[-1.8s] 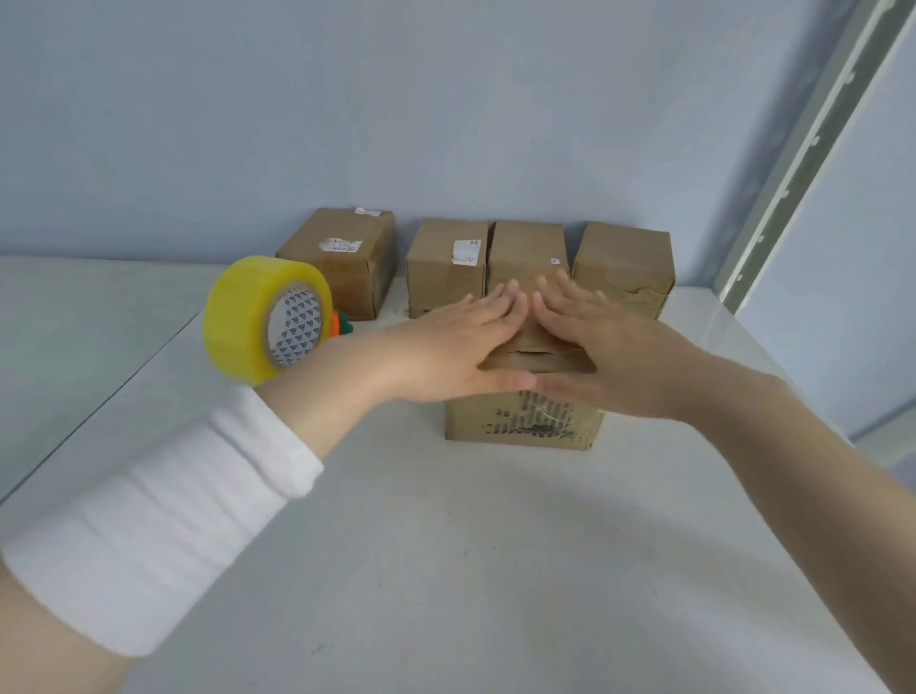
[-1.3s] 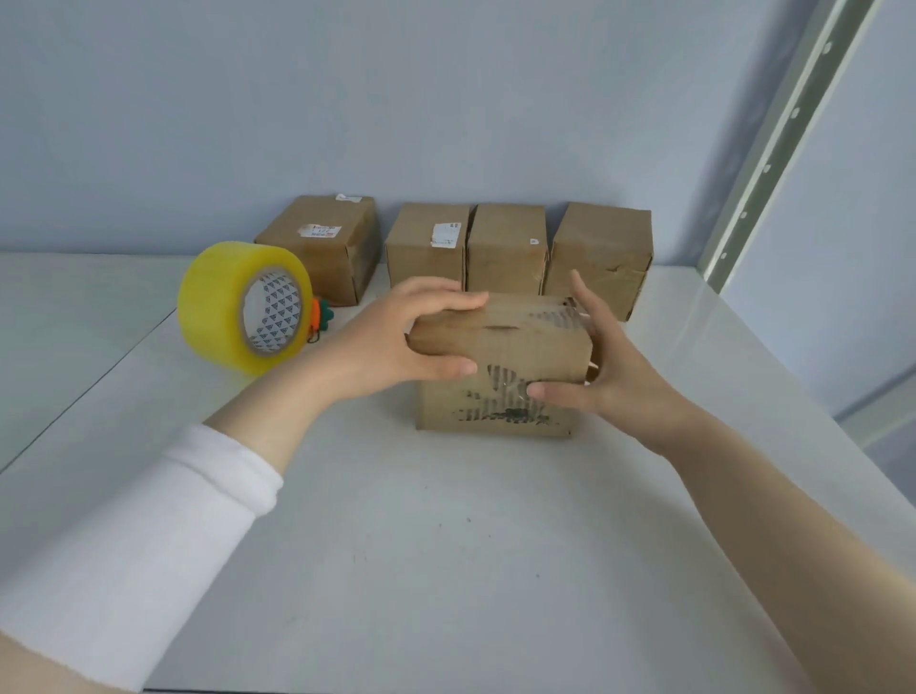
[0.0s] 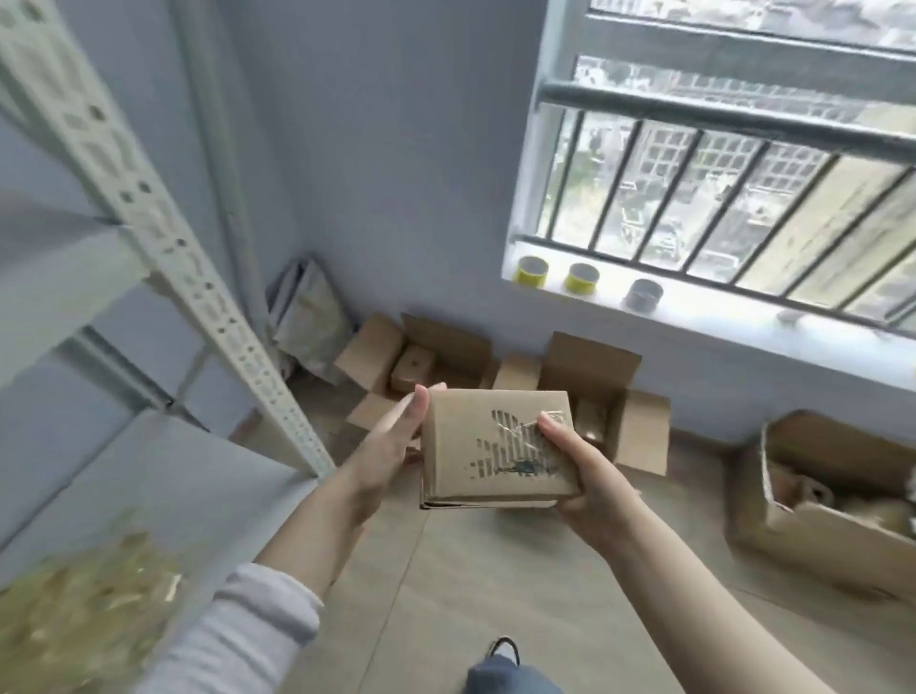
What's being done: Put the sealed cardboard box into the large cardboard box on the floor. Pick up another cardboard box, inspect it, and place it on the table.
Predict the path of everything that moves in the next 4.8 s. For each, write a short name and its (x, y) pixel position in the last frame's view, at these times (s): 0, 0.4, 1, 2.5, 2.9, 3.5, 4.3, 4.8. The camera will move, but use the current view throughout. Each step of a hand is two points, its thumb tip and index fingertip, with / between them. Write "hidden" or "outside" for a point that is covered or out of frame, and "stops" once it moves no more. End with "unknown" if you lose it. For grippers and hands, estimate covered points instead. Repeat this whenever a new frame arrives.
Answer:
small cardboard box with black printed patch: (495, 448) (588, 400) (593, 351) (557, 409) (557, 404) (557, 404) hidden hidden
left hand: (424, 389)/(455, 385) (553, 376)/(553, 384) (591, 354)/(573, 346) (547, 412)/(539, 409) (543, 409)/(539, 416) (509, 399)/(510, 401) outside outside
right hand: (533, 421)/(507, 418) (652, 392)/(632, 408) (584, 359)/(620, 360) (552, 426)/(564, 410) (575, 407)/(587, 405) (554, 379)/(557, 381) (16, 261)/outside outside

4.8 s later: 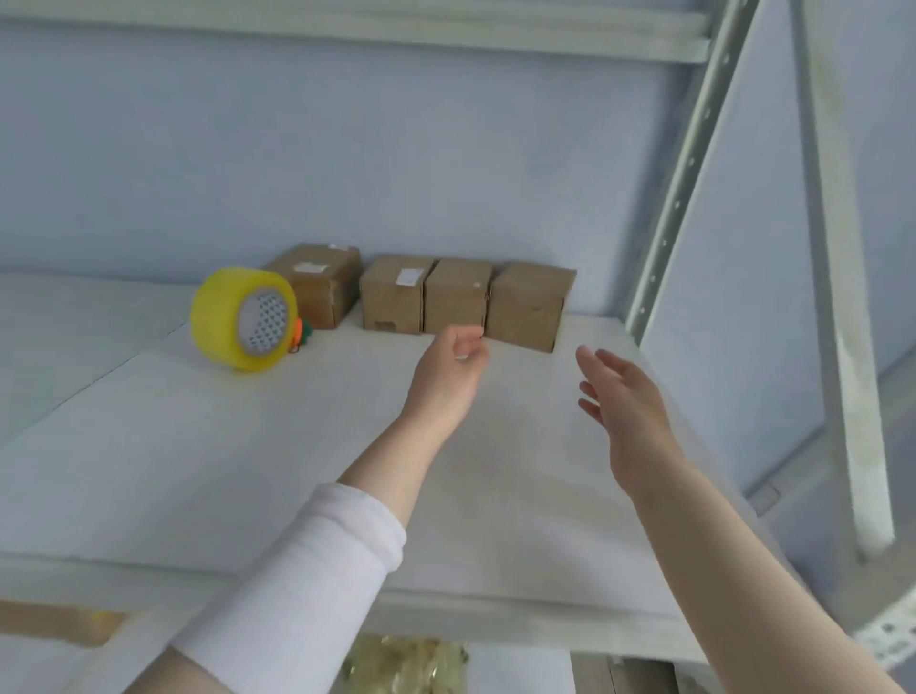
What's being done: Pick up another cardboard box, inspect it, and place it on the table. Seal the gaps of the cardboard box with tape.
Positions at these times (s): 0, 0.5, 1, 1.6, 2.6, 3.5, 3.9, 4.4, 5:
small cardboard box with black blot: (530, 305) (530, 305) (556, 267) (538, 290) (375, 317) (363, 356) (373, 368) stops
yellow roll of packing tape: (245, 319) (245, 319) (245, 319) (245, 319) (245, 319) (245, 319) (245, 319) (241, 324) (184, 367)
orange carrot-shaped cutter: (299, 333) (299, 333) (299, 333) (299, 333) (299, 333) (299, 333) (299, 333) (299, 333) (253, 312)
left hand: (481, 344)/(487, 330) (523, 282)/(498, 260) (574, 273)/(528, 256) (488, 294)/(500, 287) (322, 281)/(331, 282) (351, 319)/(360, 289) (337, 323)/(364, 341) (250, 272)/(258, 275) (143, 300)/(201, 316)
right hand: (579, 346)/(593, 349) (580, 282)/(583, 310) (580, 270)/(581, 269) (535, 297)/(567, 272) (432, 322)/(430, 317) (433, 288)/(432, 283) (419, 336)/(394, 350) (316, 223)/(340, 213) (187, 282)/(200, 303)

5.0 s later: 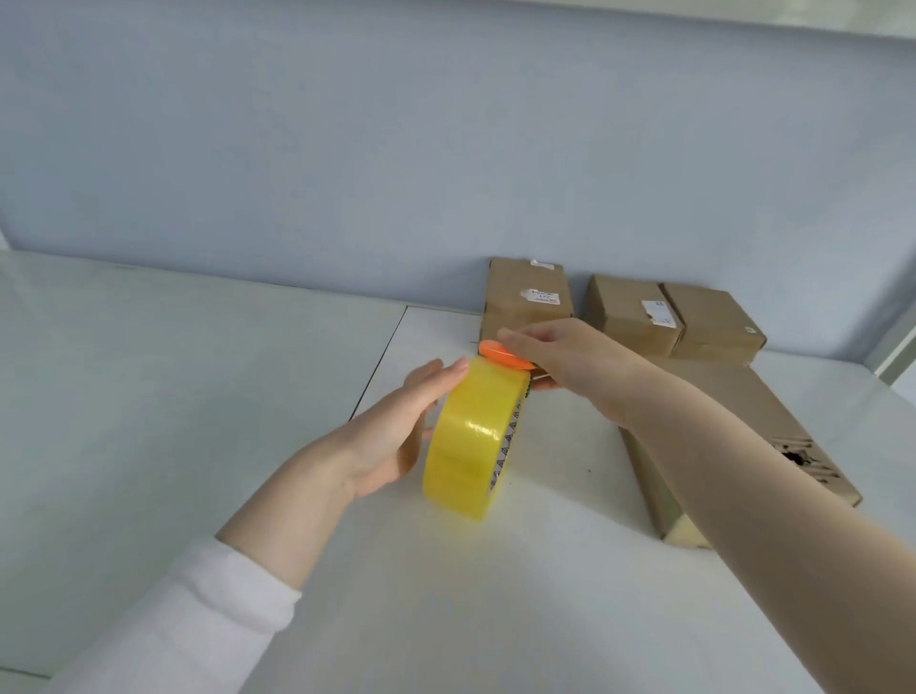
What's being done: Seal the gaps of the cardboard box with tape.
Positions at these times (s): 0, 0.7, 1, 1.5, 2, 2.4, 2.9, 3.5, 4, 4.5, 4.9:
yellow roll of packing tape: (474, 436) (490, 447) (495, 449) (594, 394) (803, 384) (851, 391) (827, 368) (793, 350) (815, 345) stops
orange carrot-shaped cutter: (505, 355) (541, 336) (551, 346) (848, 401) (832, 520) (846, 523) (867, 528) stops
left hand: (475, 367)/(459, 361) (529, 346)/(515, 351) (533, 347)/(520, 357) (617, 278)/(608, 279) (831, 243)/(845, 249) (829, 258)/(836, 266) (798, 261)/(791, 280) (715, 326)/(708, 328) (708, 354)/(706, 356) (712, 358)/(696, 357) (711, 362)/(696, 376)
right hand: (491, 334)/(484, 353) (528, 315)/(527, 291) (544, 319)/(552, 306) (842, 371)/(845, 362) (817, 488)/(813, 482) (914, 424)/(864, 417) (883, 374)/(849, 350) (864, 358)/(805, 350) (861, 332)/(811, 345) (852, 338)/(806, 350) (861, 344)/(811, 355)

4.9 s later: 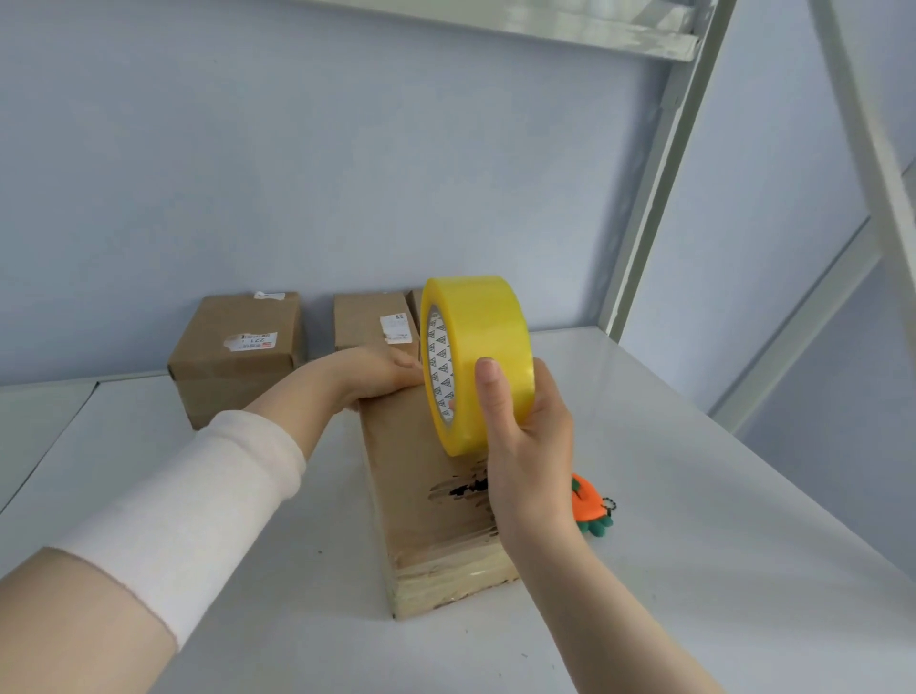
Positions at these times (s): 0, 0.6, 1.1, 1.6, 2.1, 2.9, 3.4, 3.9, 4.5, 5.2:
small cardboard box with black blot: (444, 501) (444, 501) (444, 501) (443, 505) (451, 492) (451, 507) (457, 518) (451, 459) (409, 408) (405, 414)
yellow roll of packing tape: (475, 365) (479, 364) (491, 377) (554, 466) (609, 670) (590, 637) (585, 632) (539, 312) (501, 304) (514, 429)
left hand: (440, 375)/(436, 390) (440, 374)/(428, 389) (423, 369)/(412, 384) (425, 369)/(407, 387) (460, 352)/(446, 352) (532, 441)/(547, 417) (465, 583)/(485, 444) (445, 351)/(453, 331) (403, 323)/(399, 320) (389, 297)/(386, 291)
right hand: (482, 363)/(468, 374) (467, 398)/(470, 377) (479, 419)/(469, 409) (569, 488)/(524, 502) outside (610, 691)/(547, 664) (610, 689)/(548, 655) (562, 193)/(521, 280) (549, 286)/(490, 302) (535, 462)/(501, 454)

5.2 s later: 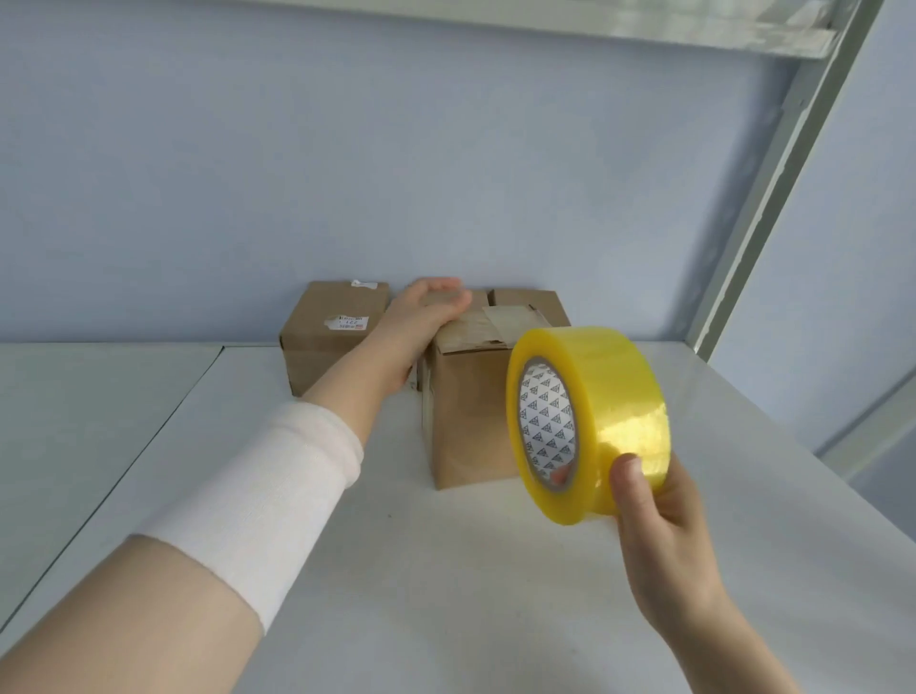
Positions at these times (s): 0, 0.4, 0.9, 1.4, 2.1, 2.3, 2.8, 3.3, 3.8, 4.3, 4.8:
small cardboard box with black blot: (481, 398) (507, 426) (511, 444) (507, 448) (507, 447) (511, 449) (546, 489) (512, 376) (487, 362) (472, 360) (489, 389)
yellow roll of packing tape: (587, 424) (634, 367) (536, 325) (572, 360) (651, 546) (641, 546) (692, 498) (566, 252) (562, 263) (557, 364) (614, 293)
left hand: (474, 291)/(472, 286) (503, 335)/(487, 314) (464, 347)/(464, 353) (463, 354)/(463, 353) (464, 351)/(461, 356) (457, 344)/(455, 345) (521, 443)/(529, 381) (481, 297)/(483, 302) (475, 295)/(477, 301) (477, 291)/(478, 303) (512, 331)/(493, 294)
right hand: (605, 455)/(570, 447) (704, 326)/(625, 352) (534, 253)/(519, 304) (596, 308)/(555, 330) (723, 562)/(628, 535) (668, 569)/(616, 557) (770, 462)/(654, 449) (576, 211)/(539, 234) (579, 241)/(544, 255) (541, 404)/(527, 400) (653, 234)/(602, 272)

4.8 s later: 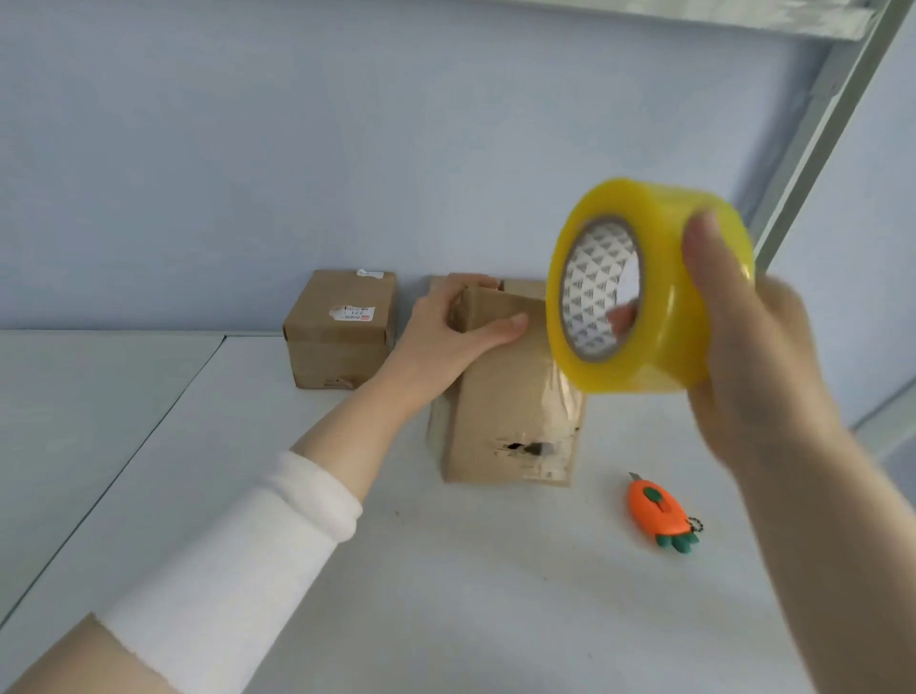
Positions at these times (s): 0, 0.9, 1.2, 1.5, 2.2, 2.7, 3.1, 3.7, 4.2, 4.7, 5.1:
small cardboard box with black blot: (512, 389) (534, 493) (534, 498) (511, 501) (556, 525) (554, 514) (547, 520) (527, 397) (508, 390) (503, 368) (489, 403)
yellow roll of packing tape: (647, 286) (587, 372) (587, 371) (659, 513) outside outside (673, 666) (583, 256) (576, 284) (566, 450) (606, 385)
left hand: (528, 323)/(507, 284) (497, 369)/(499, 369) (499, 370)/(499, 369) (497, 369)/(498, 370) (513, 369)/(508, 328) (527, 537)/(555, 438) (527, 488)/(552, 433) (503, 295)/(511, 303) (482, 291)/(491, 307) (473, 275)/(483, 280) (483, 299)/(491, 292)
right hand: (696, 222)/(633, 263) (597, 340)/(558, 357) (582, 368)/(553, 392) (713, 448)/(618, 473) (688, 681)/(602, 651) (692, 683)/(601, 636) (666, 649)/(605, 609) (561, 258)/(538, 278) (582, 282)/(552, 293) (585, 462)/(548, 459) (660, 296)/(590, 360)

